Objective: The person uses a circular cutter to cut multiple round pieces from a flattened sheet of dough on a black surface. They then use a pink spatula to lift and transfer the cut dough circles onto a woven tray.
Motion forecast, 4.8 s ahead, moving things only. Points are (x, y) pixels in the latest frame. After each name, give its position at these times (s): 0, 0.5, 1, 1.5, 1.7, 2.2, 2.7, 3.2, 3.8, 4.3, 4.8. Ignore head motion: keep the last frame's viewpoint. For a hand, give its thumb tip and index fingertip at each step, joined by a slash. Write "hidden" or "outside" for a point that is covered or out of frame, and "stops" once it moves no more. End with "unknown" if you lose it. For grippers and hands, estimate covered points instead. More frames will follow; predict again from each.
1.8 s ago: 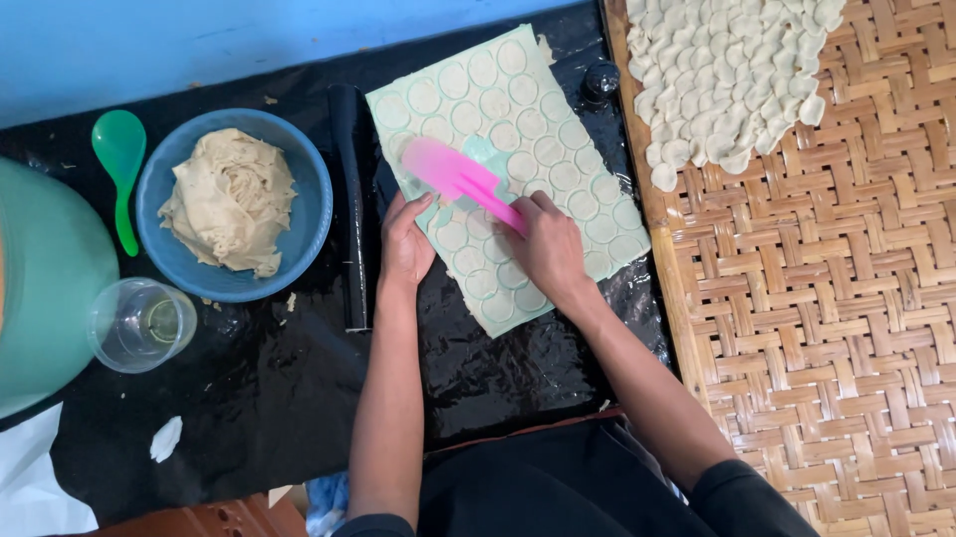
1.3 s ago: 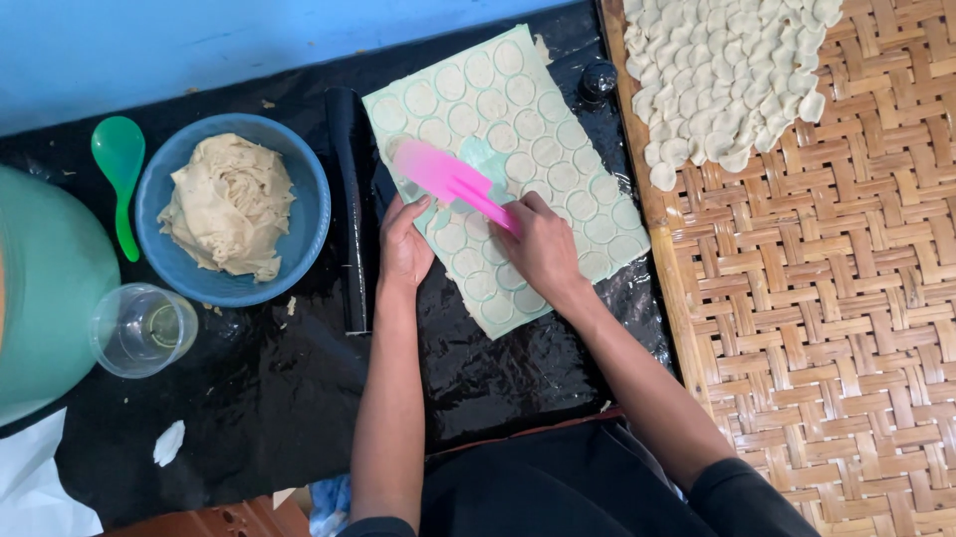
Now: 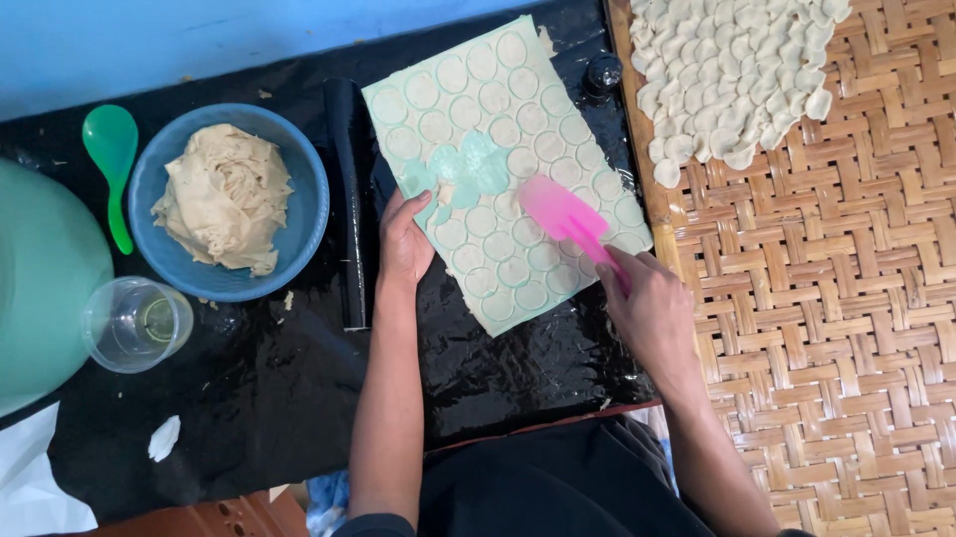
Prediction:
pink spatula: (568, 221) (561, 231) (564, 227) (710, 223) (717, 218) (758, 224) (772, 235) (561, 265) (534, 251) stops
green board with cut dough sheet: (506, 175) (508, 175) (509, 174) (502, 167) (500, 169) (509, 201) (556, 257) (570, 245) stops
round dough piece: (509, 206) (513, 205) (518, 193) (681, 174) (689, 169) stops
round dough piece: (403, 143) (403, 143) (403, 143) (404, 137) (405, 138) (423, 193) (468, 257) (466, 243) stops
round dough piece: (435, 127) (435, 127) (435, 127) (437, 120) (437, 123) (459, 171) (500, 235) (496, 223) stops
round dough piece: (465, 112) (465, 112) (465, 112) (467, 106) (468, 107) (490, 150) (529, 212) (523, 201) stops
left hand: (423, 196)/(428, 159) (425, 196)/(432, 160) (403, 174)/(433, 153) (397, 175)/(426, 159) (396, 177)/(424, 161) (407, 230)/(429, 201) (453, 293)/(472, 262) (452, 281)/(477, 249) (456, 277)/(485, 248) stops
right hand: (601, 266)/(608, 246) (591, 268)/(600, 259) (601, 274)/(594, 267) (713, 285)/(716, 280) (721, 276)/(720, 274) (767, 274)/(775, 264) (791, 292)/(798, 276) (608, 316)/(602, 281) (581, 308)/(574, 272) (585, 298)/(576, 266) (582, 290)/(572, 259)

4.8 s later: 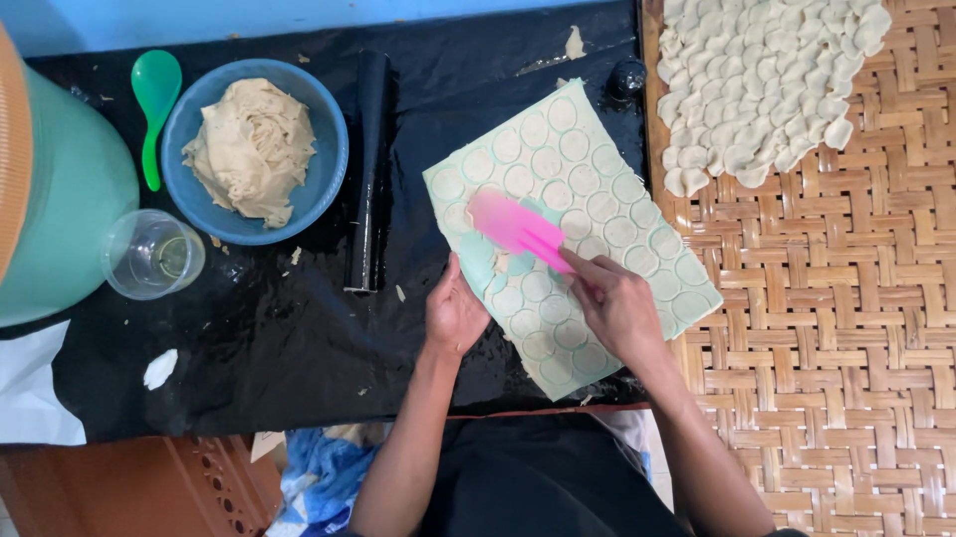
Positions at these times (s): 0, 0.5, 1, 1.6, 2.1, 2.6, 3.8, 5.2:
pink spatula: (521, 231) (517, 241) (708, 230) (759, 238) (787, 243) (621, 238) (620, 235) (610, 255)
green board with cut dough sheet: (569, 239) (571, 240) (568, 259) (603, 287) (609, 280) (615, 271) stops
round dough piece: (459, 218) (459, 226) (677, 183) (729, 189) stops
round dough piece: (487, 201) (489, 200) (495, 218) (539, 229) (549, 217) (554, 208) stops
round dough piece: (518, 180) (520, 183) (528, 201) (576, 218) (585, 207) stops
left hand: (454, 256)/(485, 230) (452, 256)/(484, 232) (456, 270)/(486, 248) (491, 273)/(518, 256) (494, 260)/(513, 236) (492, 250)/(517, 223) stops
right hand: (568, 279)/(562, 248) (562, 296)/(556, 266) (728, 310)/(729, 281) (768, 297)/(779, 275) (792, 310)/(811, 281) (650, 299)/(654, 266) (653, 296)/(655, 263) (657, 311)/(649, 280)

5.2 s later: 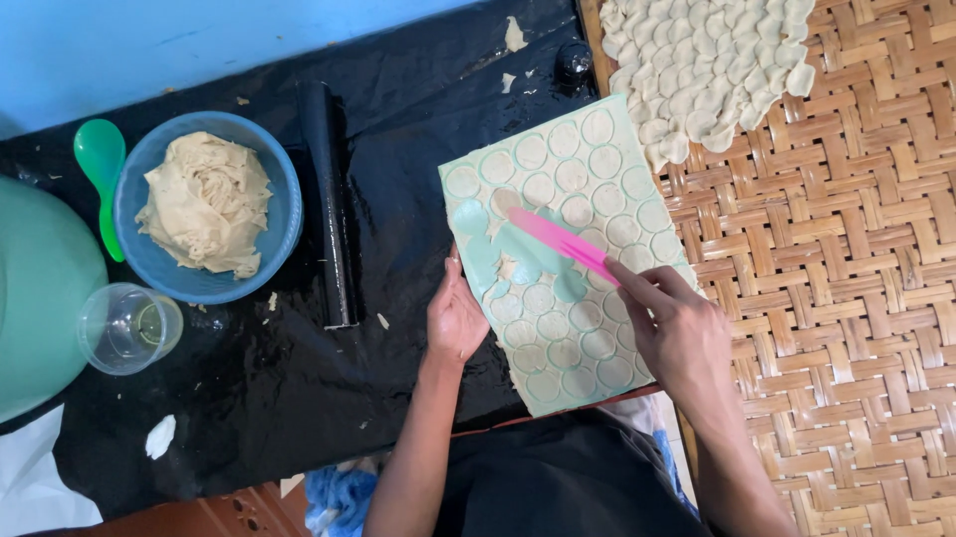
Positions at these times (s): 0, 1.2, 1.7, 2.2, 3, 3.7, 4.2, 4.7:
pink spatula: (565, 243) (580, 229) (564, 225) (573, 234) (736, 197) (746, 203) (719, 207) (609, 215)
round dough piece: (505, 203) (507, 203) (508, 203) (518, 206) (707, 151) stops
right hand: (622, 292)/(608, 262) (622, 281)/(619, 248) (604, 278)/(602, 247) (628, 296)/(613, 267) (752, 264)/(756, 240) (769, 269)/(776, 238) (734, 280)/(746, 245) (644, 280)/(644, 245)

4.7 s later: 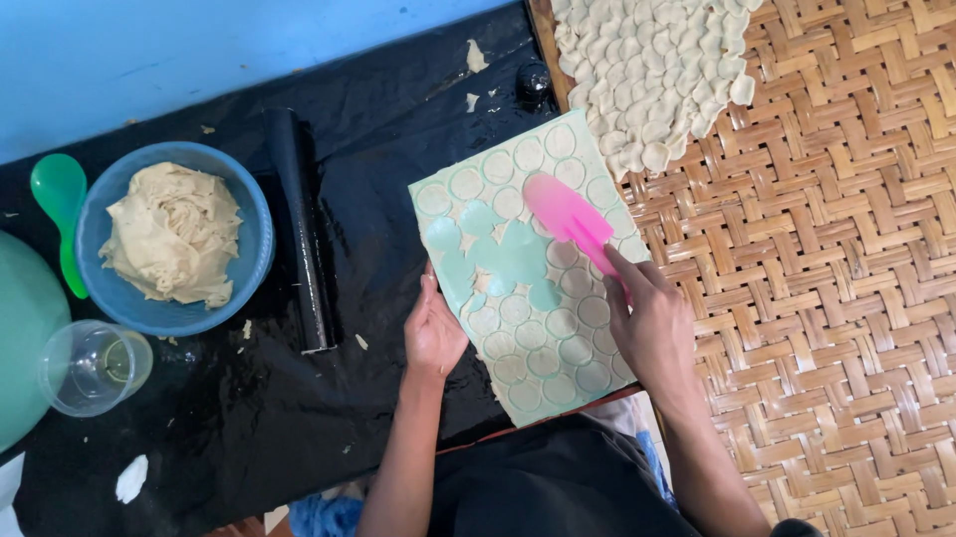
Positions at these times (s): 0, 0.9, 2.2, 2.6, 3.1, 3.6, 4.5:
pink spatula: (572, 221) (580, 222) (563, 224) (552, 227) (696, 201) (713, 202) (530, 220)
round dough piece: (508, 203) (508, 201) (506, 202) (492, 204) (662, 158) stops
right hand: (610, 281)/(608, 247) (623, 282)/(620, 249) (602, 277)/(600, 247) (597, 284)/(593, 258) (711, 272)/(717, 245) (729, 260)/(735, 239) (573, 278)/(570, 246)

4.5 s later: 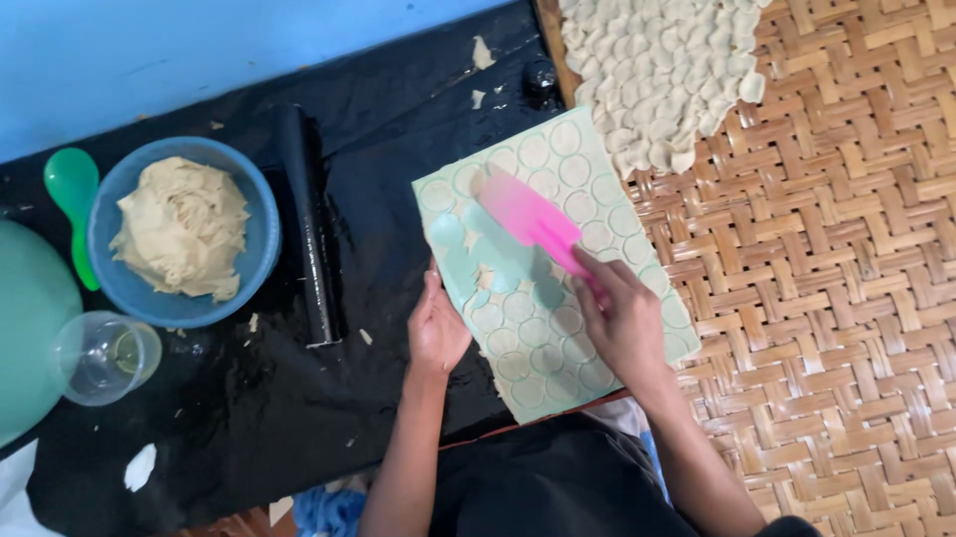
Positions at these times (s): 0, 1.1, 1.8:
pink spatula: (535, 221) (498, 210) (494, 211)
right hand: (577, 281)/(575, 248) (550, 267)/(542, 234) (549, 268)/(533, 233)

